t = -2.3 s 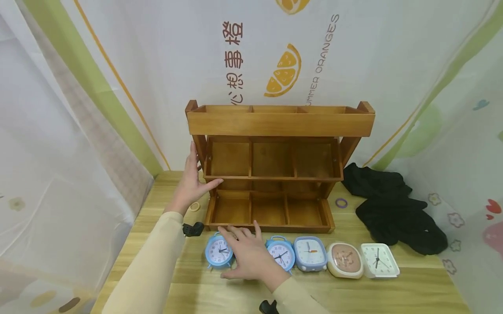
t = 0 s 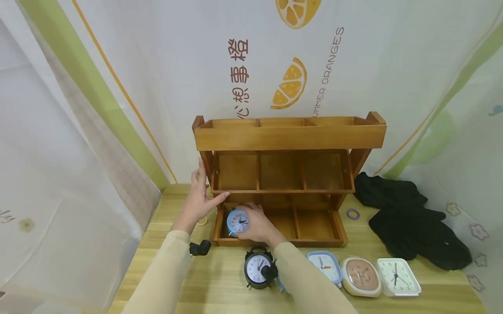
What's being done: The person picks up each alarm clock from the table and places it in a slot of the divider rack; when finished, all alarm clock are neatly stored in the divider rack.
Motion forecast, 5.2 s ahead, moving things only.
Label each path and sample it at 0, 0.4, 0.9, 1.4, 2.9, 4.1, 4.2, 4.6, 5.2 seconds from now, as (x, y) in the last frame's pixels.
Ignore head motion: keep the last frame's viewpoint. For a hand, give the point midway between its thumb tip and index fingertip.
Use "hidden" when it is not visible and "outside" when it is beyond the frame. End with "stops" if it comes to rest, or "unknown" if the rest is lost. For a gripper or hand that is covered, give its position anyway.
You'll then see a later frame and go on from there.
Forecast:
round black alarm clock: (258, 268) (258, 268) (258, 268) (258, 268) (272, 230) (276, 223) stops
right hand: (234, 222) (234, 229) (238, 254) (245, 269) (266, 232) (272, 226) (273, 226) (275, 227) (282, 250)

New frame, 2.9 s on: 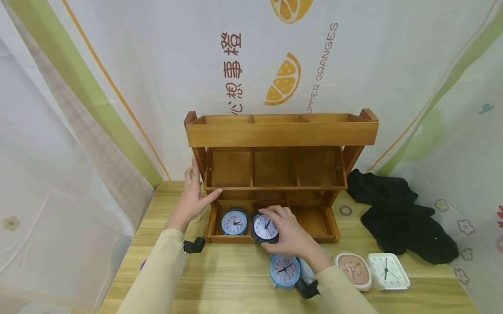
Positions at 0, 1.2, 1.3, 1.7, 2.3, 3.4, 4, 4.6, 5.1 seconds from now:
round blue twin-bell alarm clock: (284, 269) (284, 269) (284, 269) (284, 269) (284, 269) (285, 262) (313, 222) stops
right hand: (260, 229) (266, 223) (266, 223) (268, 224) (275, 247) (277, 266) (306, 225) (308, 218) (309, 222)

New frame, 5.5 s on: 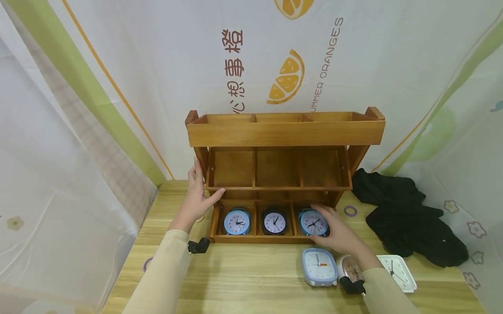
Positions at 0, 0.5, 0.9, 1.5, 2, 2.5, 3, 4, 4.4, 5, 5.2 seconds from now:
square light blue alarm clock: (320, 266) (320, 266) (322, 269) (314, 260) (295, 218) (260, 181) (238, 171) stops
right hand: (312, 223) (313, 258) (314, 270) (305, 260) (285, 221) (253, 184) (232, 174) (231, 177) (249, 181) (309, 243) (329, 264)

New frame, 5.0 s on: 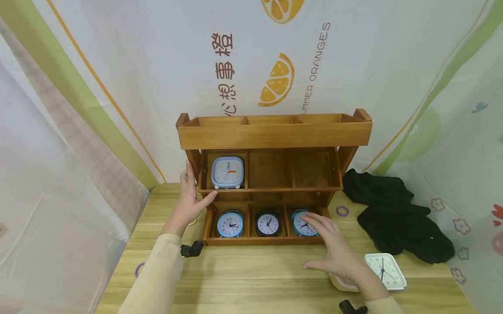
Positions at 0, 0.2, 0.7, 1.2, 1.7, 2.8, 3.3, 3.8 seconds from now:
cream alarm clock with brown face: (343, 277) (343, 277) (350, 273) (337, 258) (308, 215) (270, 171) stops
right hand: (302, 243) (322, 263) (340, 275) (327, 258) (300, 217) (261, 173) (262, 170) (303, 200)

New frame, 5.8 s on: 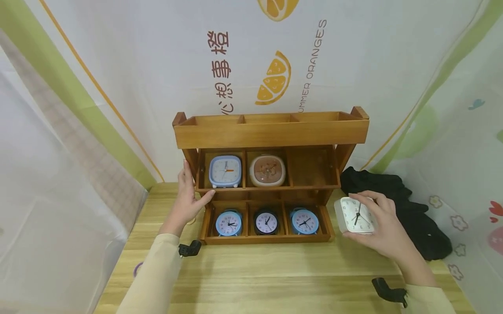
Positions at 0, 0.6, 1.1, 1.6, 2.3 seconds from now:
square white alarm clock: (356, 215) (321, 180) (311, 168) (307, 169) (307, 171)
right hand: (348, 217) (315, 182) (303, 169) (298, 172) (302, 172)

